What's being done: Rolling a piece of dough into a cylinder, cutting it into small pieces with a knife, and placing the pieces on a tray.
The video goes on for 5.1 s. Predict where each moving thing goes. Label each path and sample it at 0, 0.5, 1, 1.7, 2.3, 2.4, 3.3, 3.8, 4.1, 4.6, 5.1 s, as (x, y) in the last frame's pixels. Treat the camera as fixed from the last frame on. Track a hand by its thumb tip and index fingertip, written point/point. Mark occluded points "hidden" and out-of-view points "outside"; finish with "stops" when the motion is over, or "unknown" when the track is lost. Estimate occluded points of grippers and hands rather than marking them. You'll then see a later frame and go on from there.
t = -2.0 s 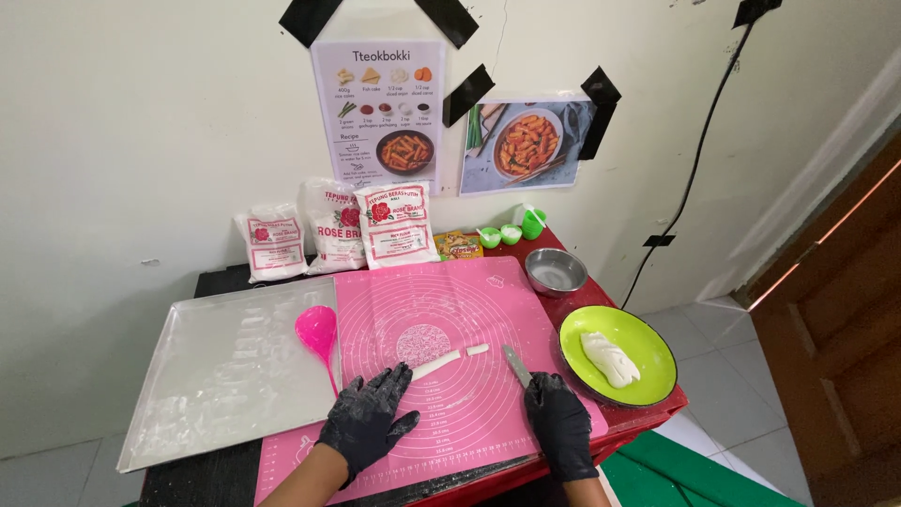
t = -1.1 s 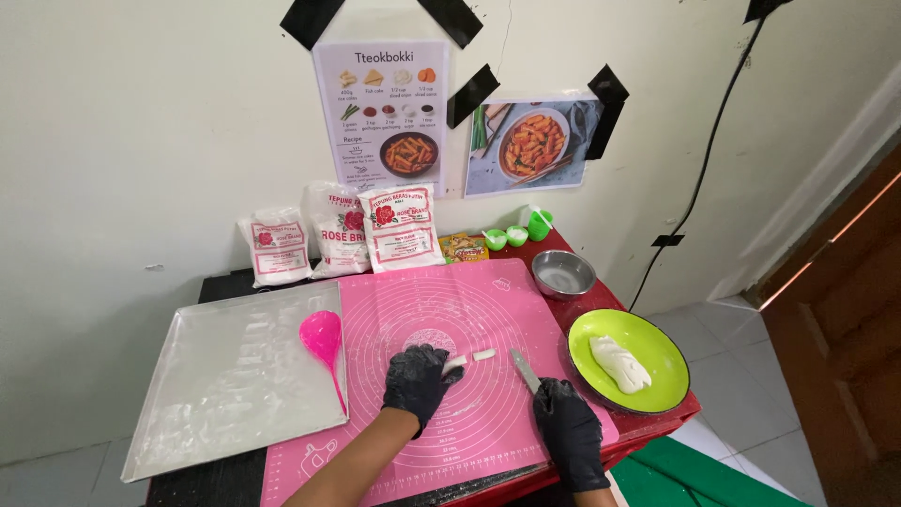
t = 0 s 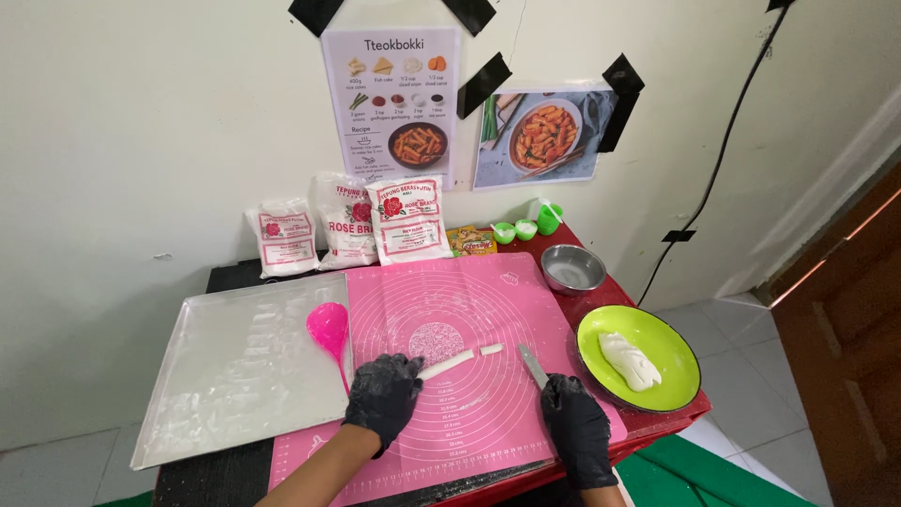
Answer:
long white dough rope: (429, 372) (462, 356) (442, 365) (428, 371) (428, 373) (428, 372) (437, 370) (430, 373) (440, 369) (458, 359) (436, 370)
left hand: (421, 380)/(421, 364) (463, 361)/(455, 361) (440, 371)/(435, 363) (414, 381)/(413, 366) (405, 388)/(404, 372) (416, 385)/(414, 364) (428, 403)/(429, 366) (416, 407)/(411, 373) (440, 396)/(438, 353) (457, 393)/(452, 354) (431, 408)/(426, 368)

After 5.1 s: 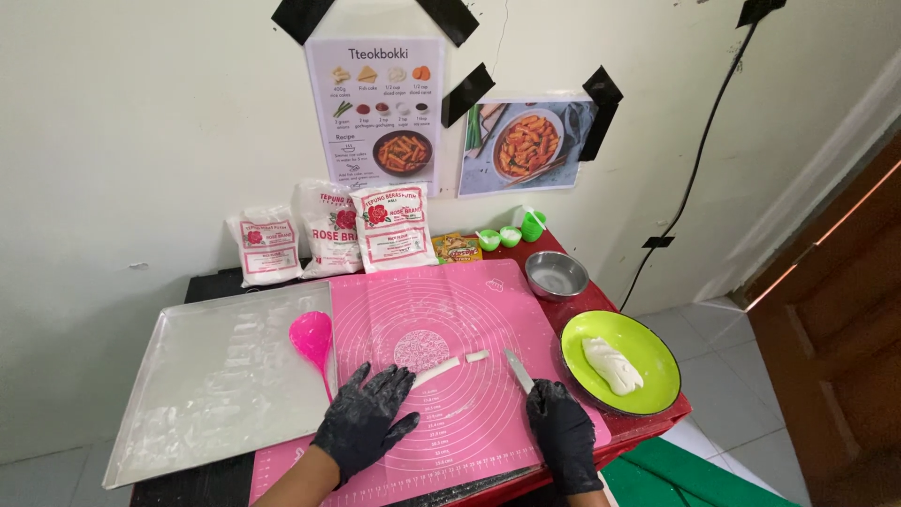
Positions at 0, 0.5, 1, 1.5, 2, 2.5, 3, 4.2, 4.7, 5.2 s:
long white dough rope: (421, 377) (415, 379) (441, 367) (436, 370) (415, 380) (432, 372) (429, 373) (431, 371) (423, 375) (414, 380)
left hand: (417, 416)/(411, 375) (407, 425)/(395, 382) (442, 406)/(436, 362) (435, 415)/(428, 371) (406, 420)/(399, 382) (444, 380)/(426, 357) (423, 380)/(417, 375) (432, 378)/(420, 366) (418, 383)/(414, 372) (398, 393)/(393, 377)

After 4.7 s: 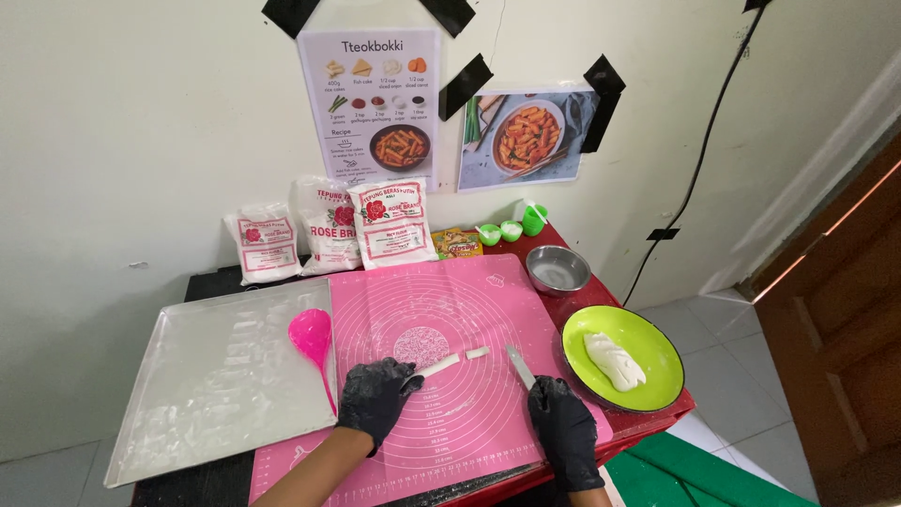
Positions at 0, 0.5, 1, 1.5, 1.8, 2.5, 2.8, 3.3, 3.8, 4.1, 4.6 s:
green-handled knife: (524, 372) (522, 371) (524, 371) (524, 370) (523, 371) (526, 369) (529, 374) (527, 372) (522, 380) (529, 389) (538, 396)
long white dough rope: (424, 372) (414, 377) (412, 378) (415, 377) (421, 374) (415, 377) (408, 380) stops
left hand: (418, 380)/(414, 369) (398, 391)/(394, 375) (382, 397)/(383, 381) (400, 406)/(407, 365) (409, 413)/(414, 373) (401, 401)/(398, 379) (394, 396)/(386, 397) (386, 392)/(377, 397) (391, 407)/(392, 371) (390, 403)/(390, 372) (386, 400)/(389, 370)
right hand: (538, 391)/(537, 388) (537, 393)/(538, 384) (537, 392)/(535, 390) (537, 391)/(537, 389) (537, 391)/(538, 391) (539, 387)/(539, 389) (544, 387)/(546, 396) (542, 391)/(543, 388) (539, 401)/(542, 389) (542, 415)/(548, 398) (545, 426)/(556, 403)

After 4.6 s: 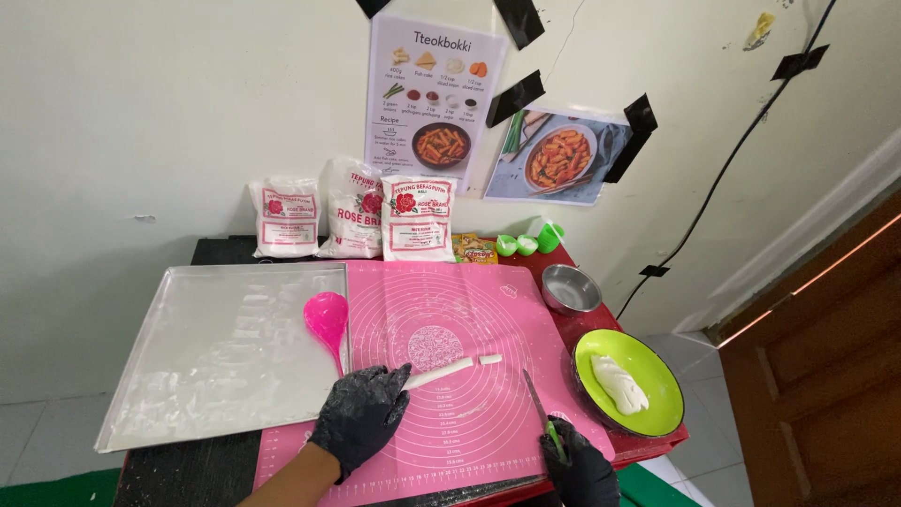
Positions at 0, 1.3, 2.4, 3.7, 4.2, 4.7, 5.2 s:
green-handled knife: (541, 410) (454, 390) stops
left hand: (404, 395)/(410, 365) (398, 388)/(401, 346) (398, 390)/(404, 352) (401, 393)/(406, 355) (399, 395)/(404, 366) stops
right hand: (546, 440)/(556, 420) (459, 425)/(465, 394) (463, 423)/(467, 396) (462, 434)/(472, 393) stops

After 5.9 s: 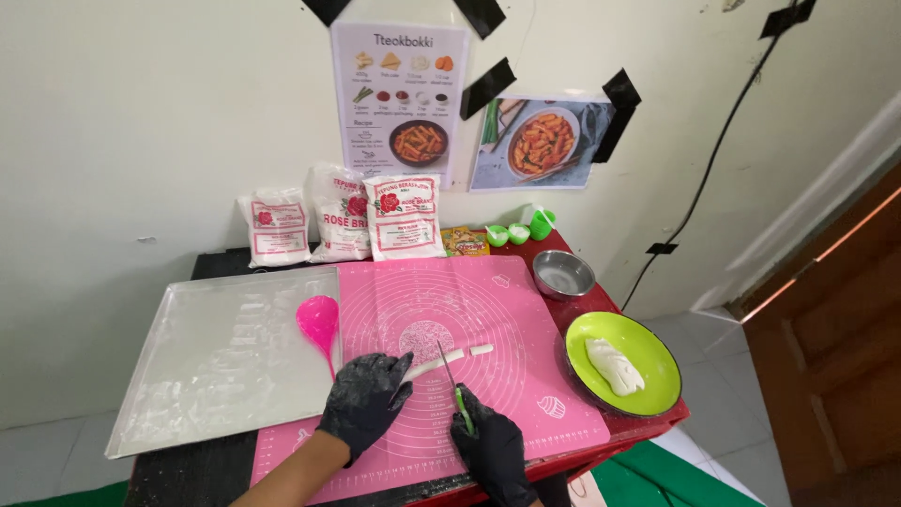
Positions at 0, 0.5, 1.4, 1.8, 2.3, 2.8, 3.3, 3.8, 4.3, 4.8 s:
long white dough rope: (418, 370) (435, 363) stops
left hand: (408, 383)/(411, 354) (426, 370)/(429, 349) (420, 371)/(424, 353) stops
right hand: (456, 421)/(461, 385) (454, 422)/(459, 386) (458, 421)/(462, 386) (456, 423)/(462, 386) (456, 422)/(461, 387) (456, 422)/(462, 386) (455, 424)/(460, 382) (456, 422)/(461, 383) (458, 422)/(464, 416) (460, 418)/(463, 380)

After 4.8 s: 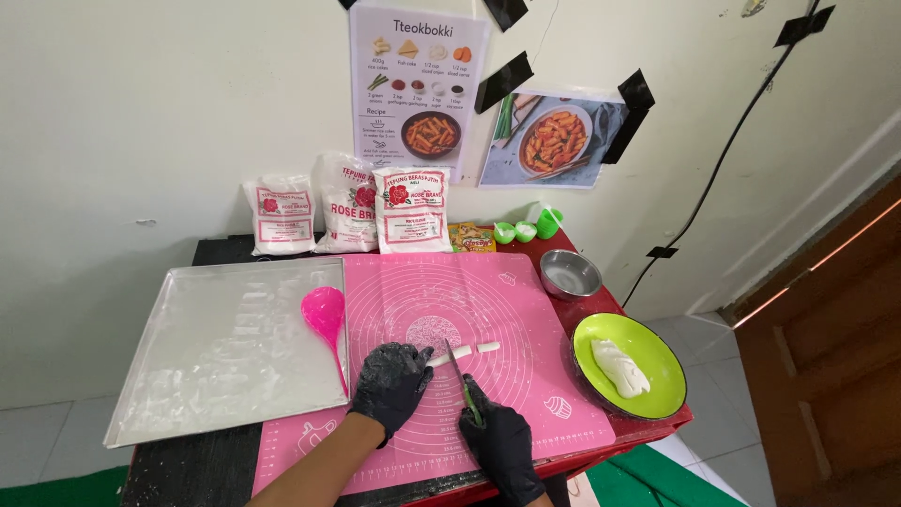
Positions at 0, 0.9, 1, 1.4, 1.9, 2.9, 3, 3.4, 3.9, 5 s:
green-handled knife: (460, 377) (453, 381) (453, 381) (460, 375) (537, 353) (531, 337) stops
right hand: (465, 415)/(469, 377) (460, 418)/(462, 379) (460, 417)/(463, 379) (470, 410)/(474, 374) (543, 381)/(544, 346) (503, 354)/(476, 336) (501, 356)/(474, 338) (504, 359)/(476, 344) (509, 366)/(479, 353) (513, 386)/(482, 367)

